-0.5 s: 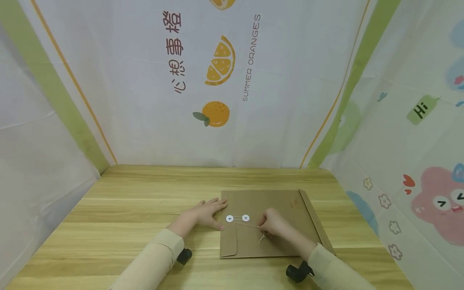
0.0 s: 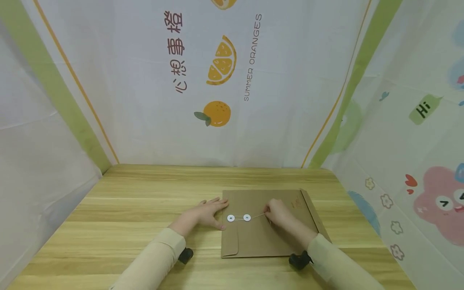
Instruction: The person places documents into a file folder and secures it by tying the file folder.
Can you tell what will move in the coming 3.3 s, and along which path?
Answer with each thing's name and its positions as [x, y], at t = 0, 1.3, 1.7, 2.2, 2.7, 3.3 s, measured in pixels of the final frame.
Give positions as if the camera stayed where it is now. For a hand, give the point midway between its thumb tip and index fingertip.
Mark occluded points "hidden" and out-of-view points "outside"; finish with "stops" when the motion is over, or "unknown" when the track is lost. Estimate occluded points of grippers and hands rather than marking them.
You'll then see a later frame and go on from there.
thin white folder tie string: [257, 217] [239, 209] [236, 208] [237, 209] [237, 210] [234, 214]
right hand: [262, 215] [229, 204] [227, 202] [233, 202] unknown

